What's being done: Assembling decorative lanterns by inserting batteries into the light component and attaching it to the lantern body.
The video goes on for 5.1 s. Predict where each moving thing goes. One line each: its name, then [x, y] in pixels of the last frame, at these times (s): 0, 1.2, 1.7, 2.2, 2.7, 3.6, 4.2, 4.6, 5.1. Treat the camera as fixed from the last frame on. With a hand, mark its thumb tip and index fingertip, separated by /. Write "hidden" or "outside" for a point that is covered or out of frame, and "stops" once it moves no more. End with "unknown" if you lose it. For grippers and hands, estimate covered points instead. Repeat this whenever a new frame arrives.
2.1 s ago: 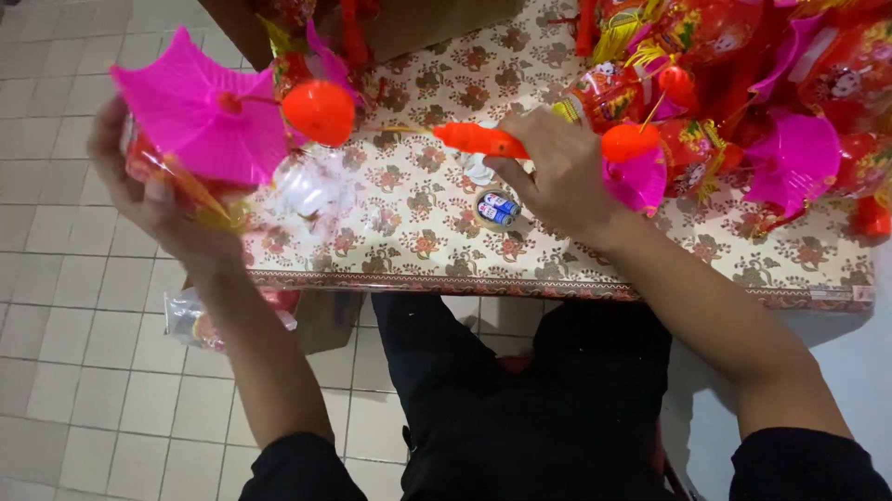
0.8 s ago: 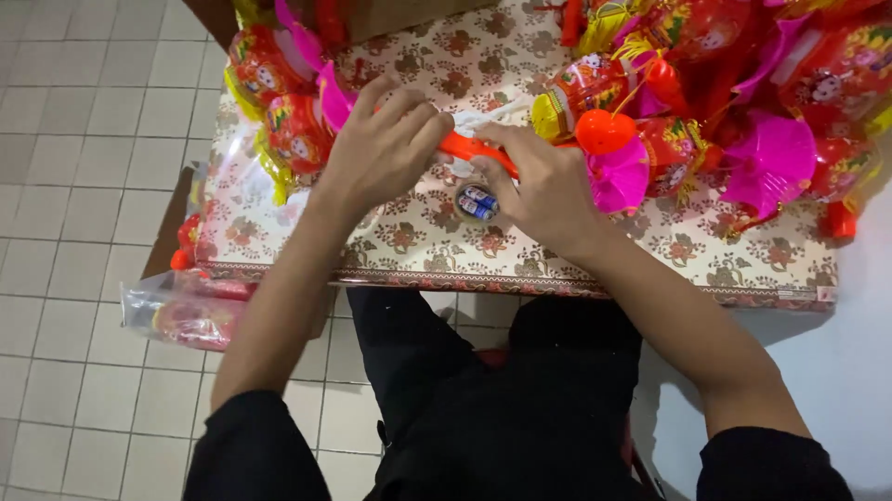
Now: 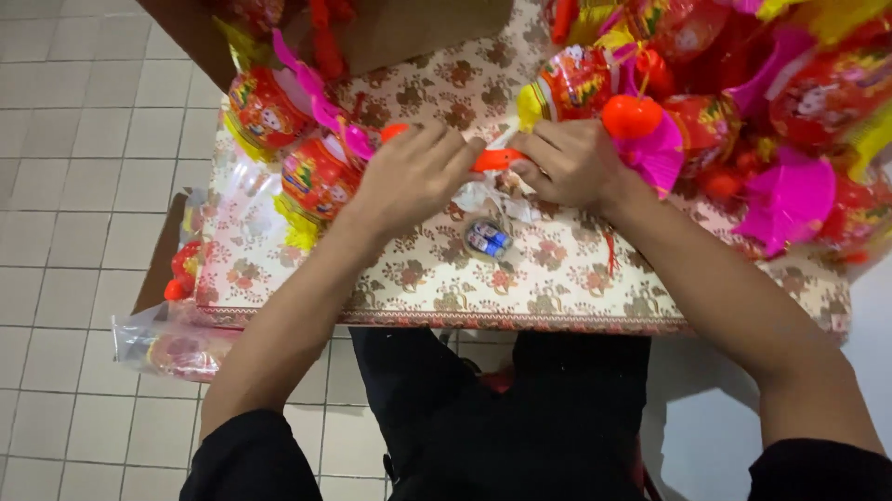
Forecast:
orange handle tube: [513, 160] [527, 167] [523, 167] [521, 171] [530, 165] [412, 170] [450, 151] [472, 174] [467, 175]
blue and white AA battery: [491, 234] [491, 234] [491, 234] [491, 234] [491, 234] [485, 230] [523, 180] [516, 173] [530, 161]
blue and white AA battery: [484, 244] [484, 244] [484, 244] [484, 244] [484, 244] [505, 220] [520, 203] [511, 200] [531, 202]
left hand: [486, 173]/[475, 146] [484, 180]/[473, 152] [485, 177]/[475, 151] [475, 176]/[468, 158] [478, 164]/[472, 145] [419, 199]/[426, 165] [470, 162]/[465, 136] [491, 185]/[490, 155] [488, 192]/[487, 159]
right hand: [515, 164]/[515, 147] [495, 185]/[509, 154] [495, 190]/[495, 152] [493, 193]/[493, 154] [497, 181]/[514, 143] [480, 288]/[480, 244] [520, 192]/[520, 169] [508, 184]/[509, 163] [542, 162]/[526, 146]

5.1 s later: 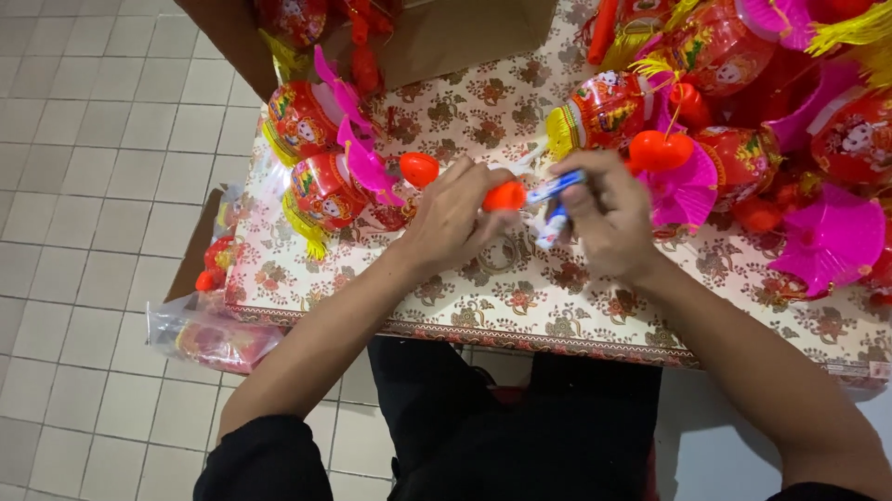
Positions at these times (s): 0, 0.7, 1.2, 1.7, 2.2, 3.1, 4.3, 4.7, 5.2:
orange handle tube: [491, 196] [472, 217] [491, 208] [488, 204] [489, 198] [495, 205] [513, 224] [576, 179] [556, 183]
orange tapered handle cap: [499, 183] [499, 183] [499, 183] [499, 183] [499, 183] [499, 183] [499, 183] [499, 181] [498, 212]
blue and white AA battery: [555, 186] [510, 228] [540, 222] [516, 200] hidden hidden hidden hidden hidden
blue and white AA battery: [553, 228] [519, 266] [531, 251] [525, 240] [528, 217] [549, 208] [532, 228] [527, 204] [521, 178]
left hand: [511, 215]/[512, 181] [509, 205]/[506, 196] [509, 215]/[505, 206] [505, 213]/[503, 207] [506, 211]/[499, 199] [519, 221]/[508, 198] [512, 256]/[518, 204] [495, 191]/[497, 170] [506, 201]/[498, 194]
right hand: [567, 189]/[552, 172] [510, 240]/[511, 235] [530, 223]/[521, 202] [523, 223]/[536, 176] [520, 230]/[548, 201] [541, 219]/[567, 212] [517, 240]/[516, 211] [580, 186]/[551, 162] [526, 191]/[530, 165]

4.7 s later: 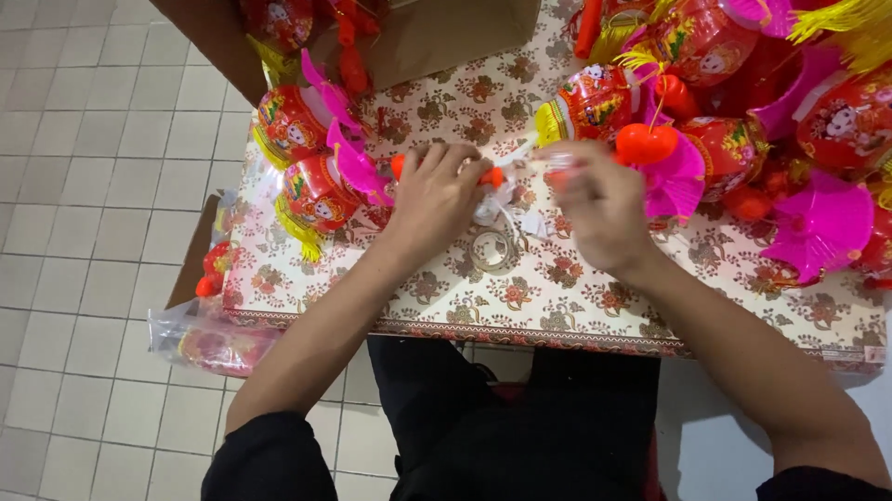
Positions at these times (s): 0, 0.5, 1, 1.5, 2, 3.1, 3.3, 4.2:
orange handle tube: [564, 173] [545, 177] [540, 183] [524, 190] [520, 209] [547, 189] [544, 168] [545, 170]
orange tapered handle cap: [489, 177] [489, 207] [482, 188] [483, 188] [491, 204] [484, 185] [470, 166] [469, 177]
blue and white AA battery: [517, 199] [511, 173] [507, 175] hidden hidden hidden hidden hidden
left hand: [487, 187]/[488, 166] [497, 197]/[490, 190] [494, 199]/[495, 183] [500, 205]/[502, 182] [507, 216]/[514, 194] [494, 194]/[500, 175] [483, 176]/[482, 153] [487, 186]/[485, 162]
right hand: [567, 180]/[540, 157] [516, 186]/[519, 160] [514, 187]/[518, 166] [508, 200]/[512, 180] [512, 202]/[515, 189] [540, 178]/[546, 158] [552, 175]/[572, 142] [585, 157]/[577, 166]

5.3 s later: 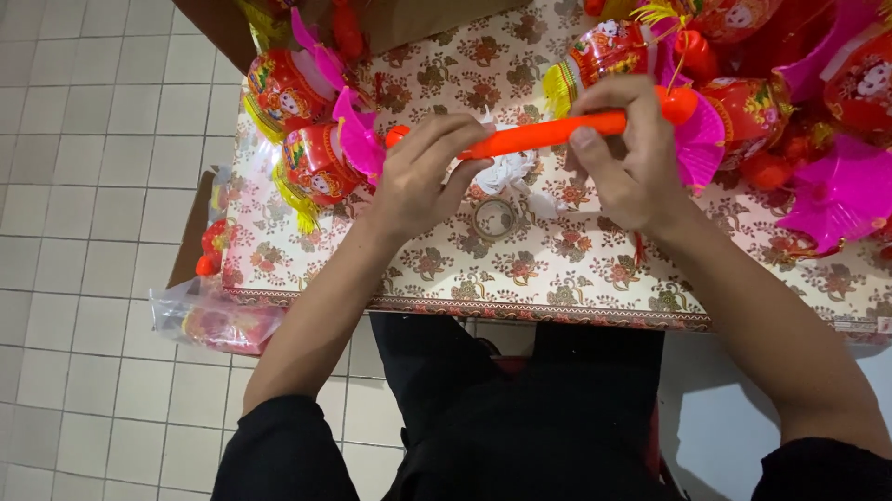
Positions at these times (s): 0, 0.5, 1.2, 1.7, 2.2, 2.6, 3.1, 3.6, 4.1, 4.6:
red lantern with pink canopy: [321, 163] [321, 163] [321, 163] [321, 163] [321, 163] [321, 163] [321, 163] [321, 163] [321, 163] [341, 163]
orange handle tube: [557, 132] [557, 136] [553, 141] [547, 126] [540, 141] [540, 148] [536, 153] [529, 170] [525, 165] [536, 172]
orange tapered handle cap: [477, 147] [481, 149] [483, 148] [474, 139] [475, 141] [480, 144] [485, 149] [499, 167] [491, 150] [494, 138]
left hand: [490, 156]/[489, 130] [490, 158]/[491, 128] [493, 156]/[493, 132] [486, 146]/[484, 120] [487, 151]/[487, 120] [491, 154]/[494, 128] [496, 162]/[500, 135] [507, 177]/[510, 154] [442, 160]/[445, 142] [377, 196]/[315, 129]
right hand: [579, 125]/[583, 104] [571, 128]/[569, 121] [593, 103]/[584, 98] [576, 117]/[579, 85] [539, 147]/[549, 119] [524, 166]/[532, 132] [527, 168]/[529, 138] [519, 178]/[516, 165] [529, 164]/[528, 198] [532, 150]/[509, 181]

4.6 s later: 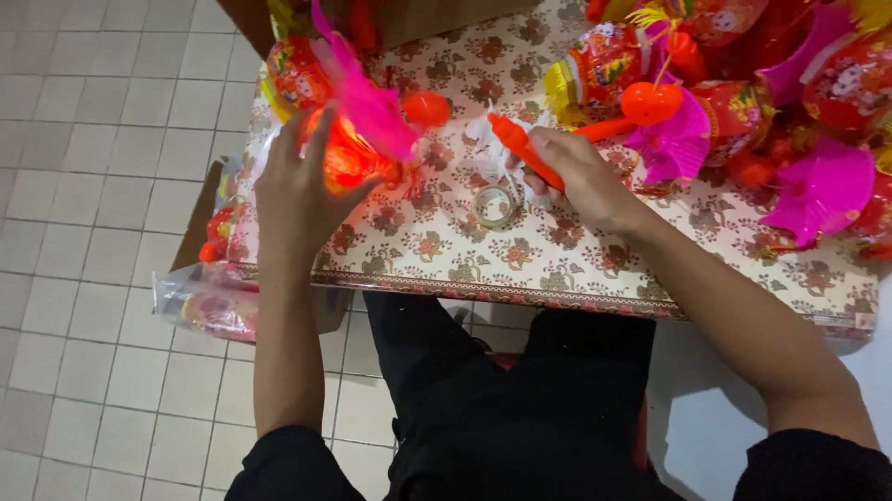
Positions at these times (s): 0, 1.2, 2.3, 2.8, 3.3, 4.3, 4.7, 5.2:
red lantern with pink canopy: [354, 143] [408, 107] [403, 92] stops
orange handle tube: [538, 159] [541, 133] [567, 127] [568, 135] [563, 140] [558, 152] [568, 134] [559, 140]
orange tapered handle cap: [499, 125] [504, 119] [519, 108] [507, 127] [509, 129] [501, 144] [460, 128] [478, 145]
blue and white AA battery: hidden hidden hidden hidden hidden [523, 142] [506, 142] [498, 203]
left hand: [386, 178]/[332, 109] [415, 122]/[376, 78] [533, 108]/[511, 97] [524, 132]/[514, 110] [525, 134]/[517, 115] [529, 153]/[523, 136] [495, 134]/[498, 122] [510, 199]/[506, 188]
right hand: [535, 137]/[511, 168] [551, 131]/[536, 146] [541, 138]/[566, 110] [555, 142]/[547, 98] [547, 140]/[545, 119] [534, 164]/[523, 143] [556, 140]/[536, 134] [546, 143]/[529, 137]

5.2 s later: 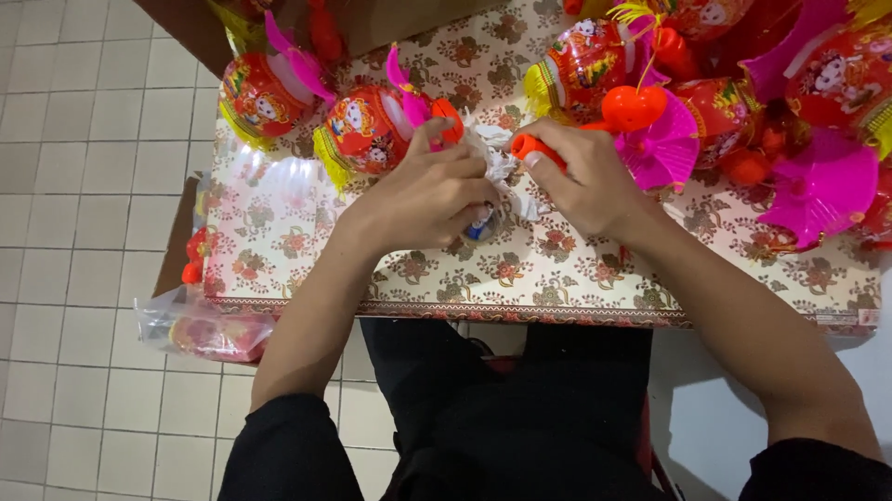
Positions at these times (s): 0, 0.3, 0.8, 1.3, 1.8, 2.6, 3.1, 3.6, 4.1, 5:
orange handle tube: [539, 150] [537, 157] [544, 148] [562, 131] [557, 139] [539, 151] [531, 167] [532, 172] [527, 174] [527, 152]
orange tapered handle cap: [453, 164] [465, 172] [442, 164] [414, 154] [459, 208] [470, 159] [470, 163] [477, 168] [476, 168] [462, 152]
blue and white AA battery: hidden hidden hidden [477, 146] [480, 233] stops
left hand: [493, 215]/[488, 203] [504, 178]/[499, 156] [508, 172]/[494, 158] [453, 140]/[468, 125] [495, 225]/[478, 218] [484, 174]/[483, 163] [501, 177]/[489, 154] [502, 176]/[489, 168] [497, 177]/[494, 163] [493, 164]/[493, 137]
right hand: [526, 155]/[508, 147] [517, 165]/[515, 140] [512, 151]/[509, 155] [529, 143]/[528, 118] [519, 149]/[527, 129] [528, 175]/[512, 136] [497, 168]/[517, 143] [498, 185]/[513, 155] [509, 187]/[511, 157] [525, 161]/[527, 132]

